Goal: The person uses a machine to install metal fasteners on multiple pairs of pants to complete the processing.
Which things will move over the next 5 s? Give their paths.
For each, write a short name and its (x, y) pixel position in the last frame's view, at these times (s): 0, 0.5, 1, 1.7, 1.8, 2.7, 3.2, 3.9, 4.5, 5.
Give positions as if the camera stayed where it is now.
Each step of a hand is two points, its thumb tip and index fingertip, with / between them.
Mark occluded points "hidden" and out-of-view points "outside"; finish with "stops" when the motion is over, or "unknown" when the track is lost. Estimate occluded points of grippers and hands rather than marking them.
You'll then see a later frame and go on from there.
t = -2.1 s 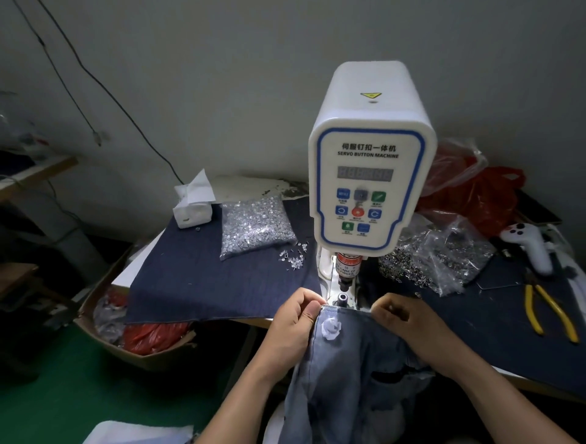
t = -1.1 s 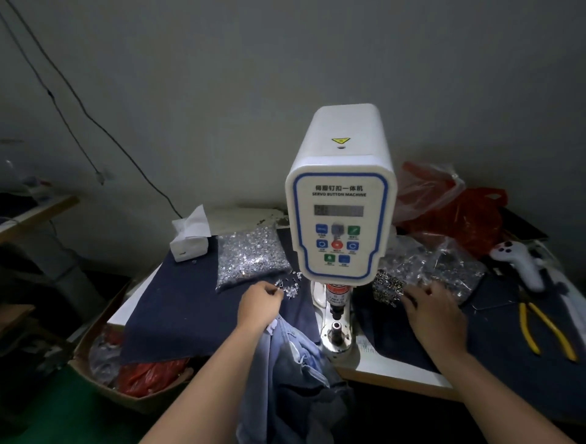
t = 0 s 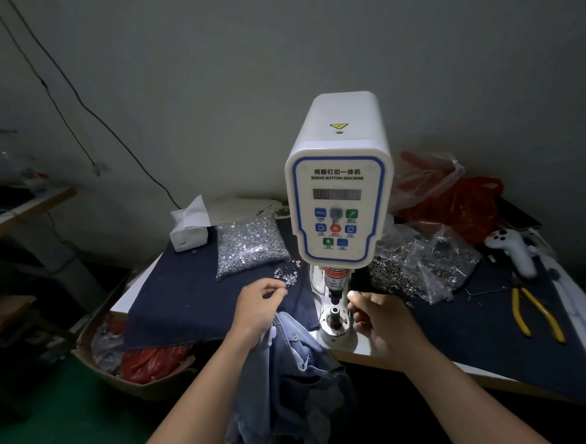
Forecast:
blue denim jeans: (288, 385) (301, 396) (310, 399) (324, 398) (324, 398) (313, 400) (311, 406) (351, 407) (348, 376) (352, 377)
left hand: (283, 291)/(285, 287) (312, 316)/(313, 316) (322, 308)/(326, 306) (338, 307)/(337, 308) (336, 309)/(337, 308) (312, 302)/(319, 306) (290, 291)/(299, 303) (320, 345)/(309, 355) (315, 329)/(318, 320) (315, 318)/(313, 307)
right hand: (349, 297)/(349, 308) (335, 307)/(338, 313) (339, 307)/(339, 307) (383, 313)/(370, 312) (385, 313)/(372, 313) (345, 362)/(337, 354) (347, 375)/(352, 372) (374, 360)/(366, 350) (359, 313)/(365, 321) (362, 304)/(375, 320)

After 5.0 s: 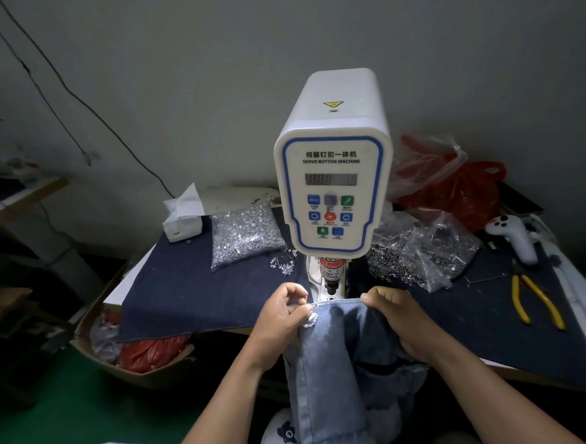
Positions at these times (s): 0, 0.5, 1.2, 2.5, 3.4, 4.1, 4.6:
blue denim jeans: (348, 368) (346, 367) (350, 367) (344, 375) (311, 360) (300, 372) (302, 387)
left hand: (310, 309)/(309, 298) (310, 303)/(308, 296) (311, 306)/(308, 299) (315, 315)/(322, 314) (283, 272)/(284, 274) (280, 282)/(283, 277) (307, 300)/(310, 293)
right hand: (359, 295)/(372, 311) (358, 290)/(372, 309) (360, 293)/(369, 309) (349, 305)/(360, 320) (416, 270)/(410, 281) (344, 294)/(343, 299) (333, 298)/(334, 301)

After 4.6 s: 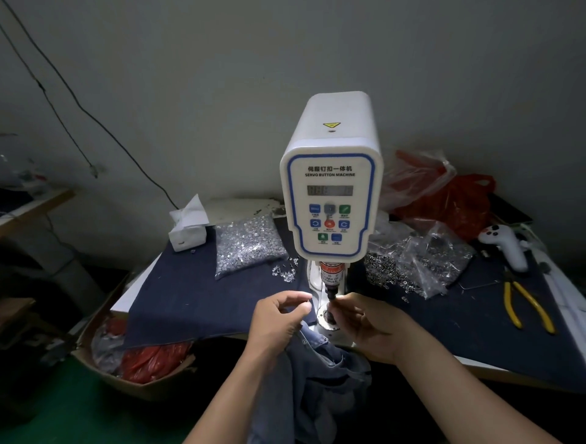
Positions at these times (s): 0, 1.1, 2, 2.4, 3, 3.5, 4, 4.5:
blue denim jeans: (304, 389) (323, 391) (321, 394) (310, 401) (345, 406) (347, 402) (349, 375) (349, 370)
left hand: (308, 305)/(311, 298) (332, 302)/(330, 302) (304, 299)/(316, 302) (304, 296)/(313, 302) (316, 333)/(307, 353) (307, 321)/(302, 335) (309, 300)/(301, 319) (309, 300)/(299, 319)
right hand: (333, 302)/(334, 305) (385, 293)/(371, 303) (370, 309)/(365, 318) (347, 369)/(350, 365) (354, 361)/(342, 337) (359, 348)/(360, 341) (354, 305)/(368, 321) (358, 303)/(366, 315)

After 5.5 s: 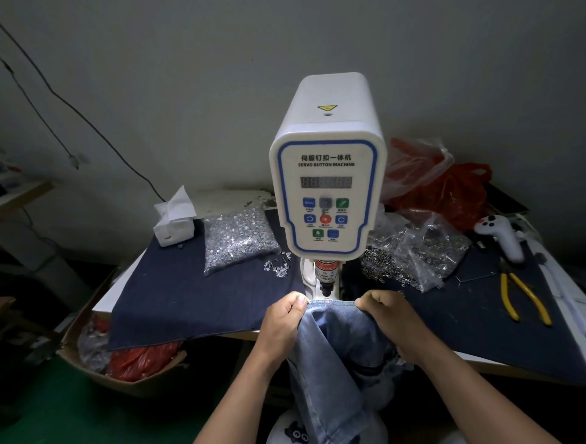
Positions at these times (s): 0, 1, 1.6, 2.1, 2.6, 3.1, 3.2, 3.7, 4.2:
blue denim jeans: (341, 366) (341, 372) (310, 383) (302, 368) (306, 369) (308, 369) (309, 369) (303, 388) (320, 392)
left hand: (304, 298)/(295, 317) (302, 299)/(297, 321) (231, 285)/(257, 285) (264, 271)/(263, 268) (264, 272)/(268, 273) (268, 268)/(270, 268) (265, 269)/(269, 270) (283, 294)/(285, 290) (321, 297)/(323, 295)
right hand: (355, 301)/(368, 315) (356, 300)/(358, 313) (392, 278)/(382, 276) (403, 269)/(408, 275) (403, 268)/(399, 274) (358, 293)/(356, 296) (347, 299)/(346, 303) (328, 302)/(331, 306) (346, 298)/(339, 299)

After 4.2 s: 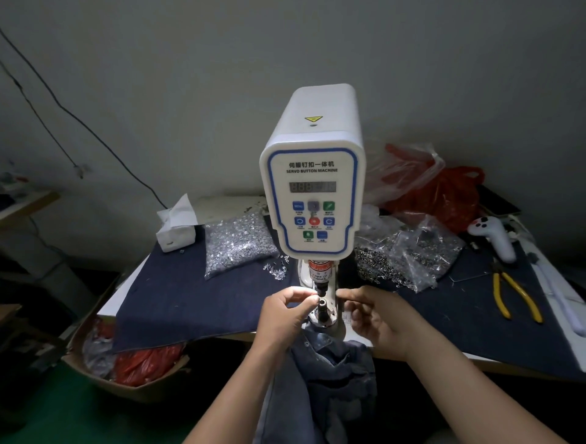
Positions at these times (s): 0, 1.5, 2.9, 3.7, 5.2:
blue denim jeans: (316, 389) (324, 394) (337, 372) (336, 366) (350, 408)
left hand: (316, 297)/(318, 295) (324, 300)/(322, 300) (301, 299)/(292, 321) (296, 293)/(291, 315) (320, 341)/(340, 368)
right hand: (341, 298)/(334, 299) (366, 305)/(353, 305) (341, 310)/(351, 319) (340, 300)/(331, 310) (353, 354)/(364, 338)

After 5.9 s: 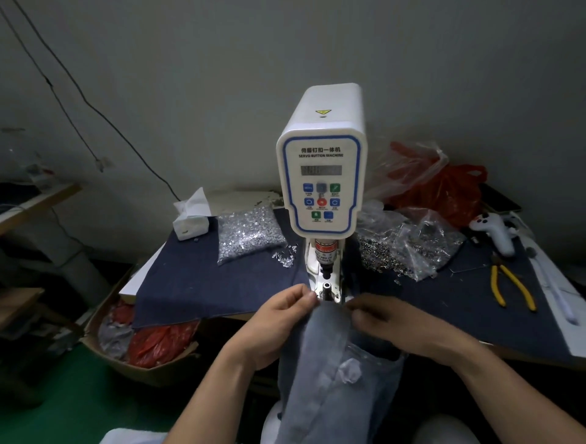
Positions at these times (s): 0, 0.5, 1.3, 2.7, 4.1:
blue denim jeans: (337, 377) (385, 378) (349, 361) (297, 339) (295, 343)
left hand: (320, 293)/(316, 308) (326, 323)/(333, 336) (309, 308)/(324, 311) (287, 260)/(286, 261) (289, 280)/(290, 277)
right hand: (346, 317)/(342, 316) (404, 326)/(381, 321) (360, 302)/(364, 306) (403, 269)/(401, 264) (325, 283)/(323, 283)

